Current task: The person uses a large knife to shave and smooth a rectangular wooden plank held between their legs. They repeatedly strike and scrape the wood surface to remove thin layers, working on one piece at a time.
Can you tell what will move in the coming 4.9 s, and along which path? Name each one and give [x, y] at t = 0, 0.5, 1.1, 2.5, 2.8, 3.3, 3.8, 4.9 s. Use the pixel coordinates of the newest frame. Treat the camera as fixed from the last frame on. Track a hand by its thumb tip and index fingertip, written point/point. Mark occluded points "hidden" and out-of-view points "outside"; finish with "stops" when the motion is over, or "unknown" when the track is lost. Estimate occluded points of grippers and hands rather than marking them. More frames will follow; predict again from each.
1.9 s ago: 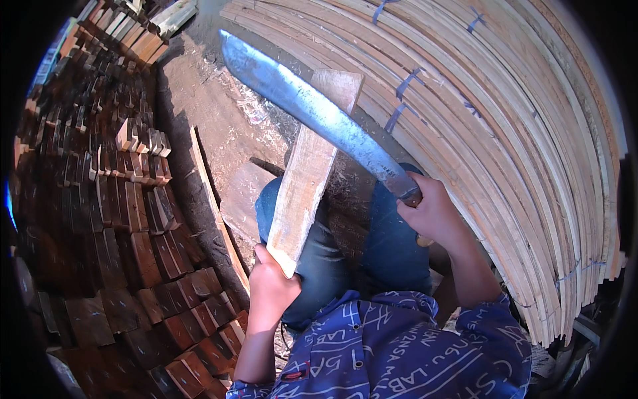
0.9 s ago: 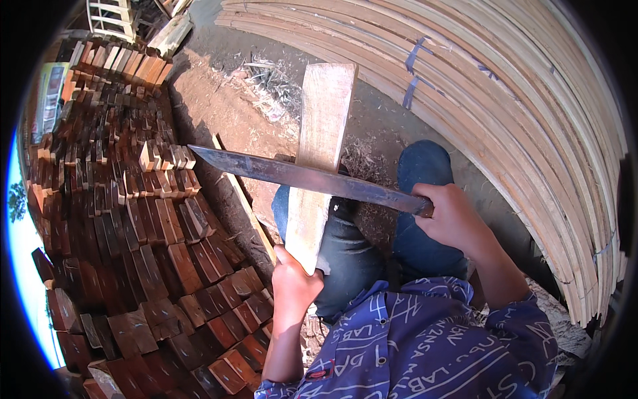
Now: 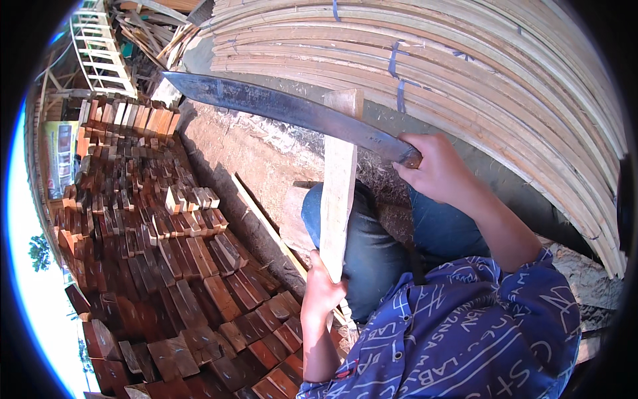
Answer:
large steel machete: [319, 119] [341, 114] [322, 162] [327, 176] [325, 129] [332, 117] [396, 130] [409, 56]
light rectangular wooden plank: [335, 219] [343, 224] [337, 223] [339, 222] [346, 219] [345, 219] [355, 216] [362, 221]
left hand: [338, 277]/[326, 258] [335, 282]/[326, 260] [335, 280]/[324, 258] [352, 278]/[333, 264] [354, 276]/[333, 265] [350, 278]/[330, 263] [357, 273]/[335, 260] [376, 265]/[345, 256]
right hand: [401, 172]/[393, 154] [406, 188]/[399, 168] [403, 214]/[403, 198] [397, 162]/[402, 150] [408, 131]/[412, 122] [410, 117]/[415, 106] [428, 167]/[436, 169] [432, 158]/[447, 167]

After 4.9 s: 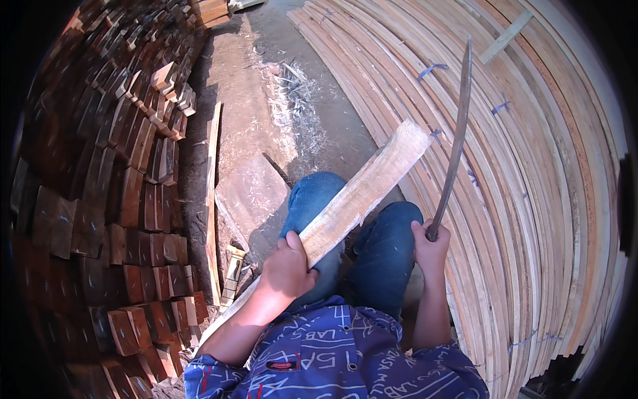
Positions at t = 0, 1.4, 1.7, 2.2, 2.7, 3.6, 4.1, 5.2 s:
large steel machete: [458, 150] [411, 140] [327, 179] [416, 153] [364, 152] [394, 144] [384, 134] [381, 145]
light rectangular wooden plank: [327, 227] [329, 223] [321, 224] [323, 222] [319, 215] [311, 214] [311, 222] [308, 217]
left hand: [312, 271]/[290, 246] [309, 269]/[287, 238] [306, 271]/[284, 240] [302, 270]/[280, 236] [296, 267]/[274, 234] [288, 266]/[267, 238] [287, 268]/[265, 237] [283, 266]/[261, 234]
right hand: [412, 223]/[418, 236] [425, 212]/[431, 218] [398, 218]/[403, 212] [449, 217]/[453, 220] [404, 226]/[411, 229] [382, 216]/[393, 222] [386, 201]/[392, 201] [403, 222]/[409, 228]

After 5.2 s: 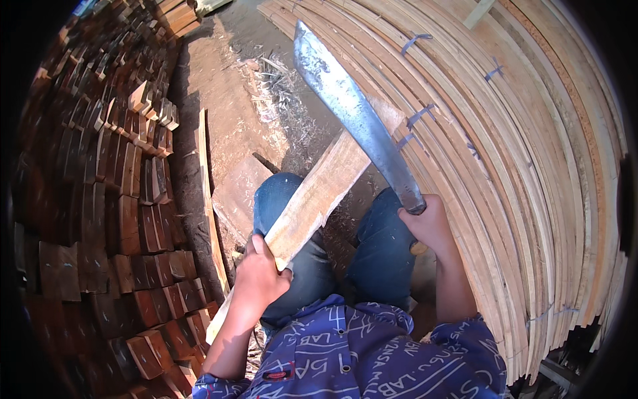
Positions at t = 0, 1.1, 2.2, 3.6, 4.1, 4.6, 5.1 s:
large steel machete: [367, 130] [351, 153] [361, 136] [353, 149] [387, 106] [387, 108] [342, 138]
light rectangular wooden plank: [301, 217] [297, 211] [302, 217] [291, 213] [291, 197] [290, 201] [293, 209]
left hand: [282, 271]/[255, 242] [280, 261]/[258, 241] [300, 251]/[277, 223] [284, 261]/[259, 241] [280, 256]/[256, 237] [281, 258]/[257, 240] [284, 262]/[258, 239]
right hand: [401, 209]/[408, 215] [382, 223]/[386, 221] [390, 206]/[393, 208] [397, 213]/[402, 210] [386, 193]/[388, 201] [395, 192]/[400, 199] [394, 203]/[399, 203]

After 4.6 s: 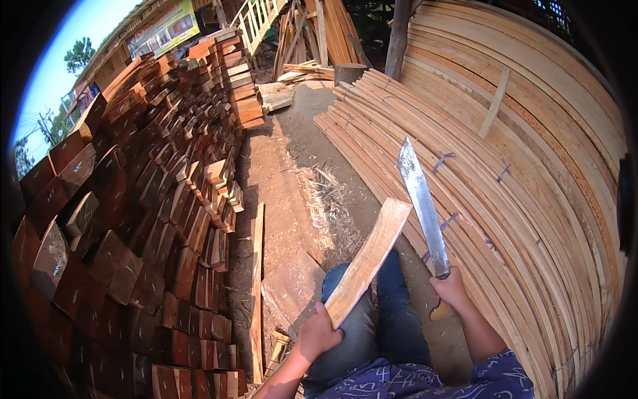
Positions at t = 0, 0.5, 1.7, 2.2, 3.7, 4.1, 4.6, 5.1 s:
large steel machete: [427, 217] [395, 240] [388, 241] [363, 279] [395, 244] [425, 235] [371, 272] [389, 243]
light rectangular wooden plank: [352, 285] [354, 291] [346, 287] [342, 298] [348, 286] [348, 282] stops
left hand: [338, 329]/[319, 314] [341, 331]/[322, 312] [333, 330]/[315, 314] [331, 346]/[312, 328] [334, 332]/[321, 313] [334, 330]/[321, 311] [329, 328]/[307, 303] [329, 327]/[306, 301]
right hand: [431, 280]/[435, 285] [431, 286]/[434, 287] [420, 291]/[424, 290] [431, 307]/[435, 302] [426, 302]/[428, 300] [425, 302]/[425, 306] [407, 324]/[408, 321] [408, 304]/[411, 306]

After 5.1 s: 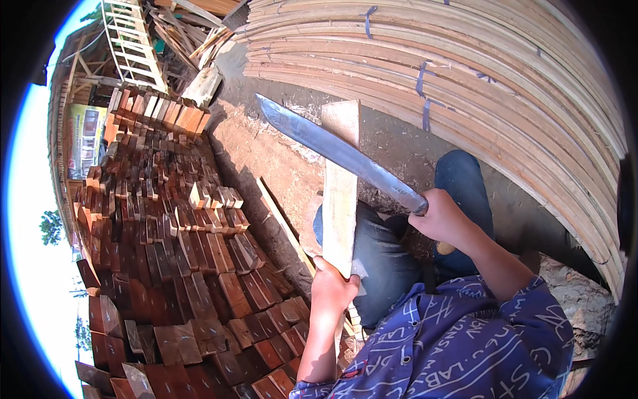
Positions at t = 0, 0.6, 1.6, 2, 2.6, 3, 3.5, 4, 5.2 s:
large steel machete: [351, 160] [373, 167] [370, 158] [338, 183] [359, 192] [352, 197] [347, 195] [377, 70] [320, 121]
light rectangular wooden plank: [339, 221] [343, 218] [338, 229] [355, 221] [345, 230] [347, 233] [348, 243] [352, 226] [346, 227]
left hand: [351, 276]/[316, 263] [354, 272]/[319, 260] [349, 274]/[337, 266] [359, 277]/[348, 258] [359, 274]/[330, 257] [358, 281]/[338, 257] [355, 299]/[351, 270] [354, 290]/[354, 259] [348, 287]/[351, 254]
right hand: [414, 214]/[420, 212] [420, 232]/[425, 226] [438, 222]/[443, 212] [426, 218]/[431, 202] [430, 196]/[437, 188] [429, 201]/[436, 193] [417, 171]/[420, 158] [440, 132]/[447, 129] [404, 163]/[410, 154]

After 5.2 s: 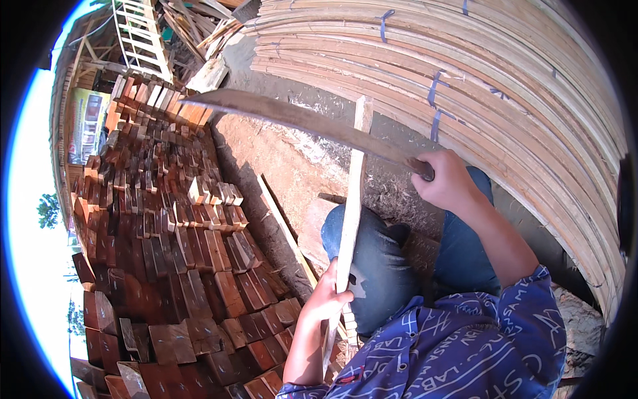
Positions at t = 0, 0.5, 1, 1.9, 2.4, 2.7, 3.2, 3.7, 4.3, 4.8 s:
large steel machete: [329, 128] [348, 177] [439, 39] [429, 64] [361, 188] [413, 154] [442, 157] [463, 136] [436, 135] [452, 125]
light rectangular wooden plank: [348, 237] [355, 234] [350, 233] [358, 230] [364, 234] [369, 239] [384, 240] stops
left hand: [347, 298]/[352, 265] [360, 288]/[346, 271] [359, 287]/[338, 270] [362, 285]/[342, 269] [365, 283]/[345, 266] [368, 281]/[349, 264] [374, 274]/[362, 249] [377, 276]/[362, 253] stops
right hand: [414, 178]/[420, 170] [426, 168]/[428, 157] [488, 115]/[495, 118] [458, 148]/[466, 154] [424, 236]/[429, 229] [440, 246]/[451, 252] [456, 242]/[468, 241] [465, 227]/[479, 226] [458, 221]/[464, 203] [468, 218]/[476, 197]

